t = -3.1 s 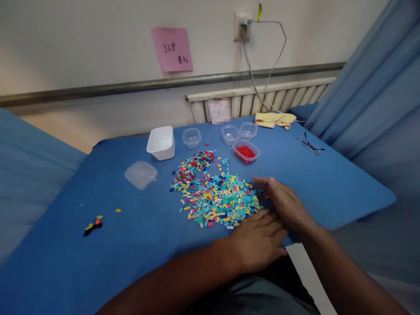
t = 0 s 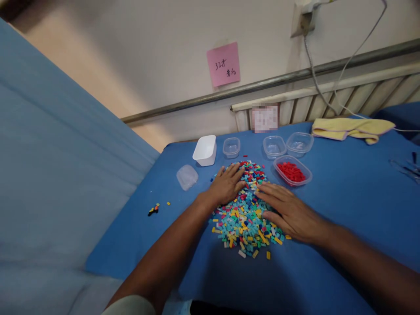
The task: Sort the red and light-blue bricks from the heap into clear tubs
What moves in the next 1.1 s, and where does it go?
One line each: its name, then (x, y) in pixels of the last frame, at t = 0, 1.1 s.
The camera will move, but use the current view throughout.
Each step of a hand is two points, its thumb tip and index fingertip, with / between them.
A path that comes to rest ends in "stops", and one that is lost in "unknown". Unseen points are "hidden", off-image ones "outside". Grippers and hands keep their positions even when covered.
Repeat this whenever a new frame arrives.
left hand: (246, 183)/(246, 169) (247, 198)/(245, 180)

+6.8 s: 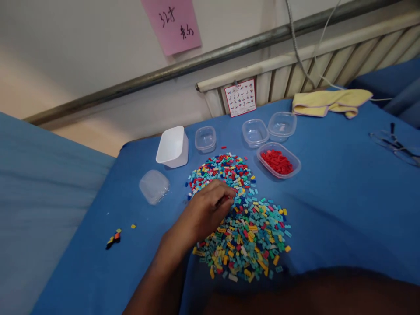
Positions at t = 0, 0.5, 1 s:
small red brick: (236, 192) (257, 155) hidden
left hand: (231, 199)/(236, 201) (255, 159)/(258, 158) (221, 199)/(225, 198)

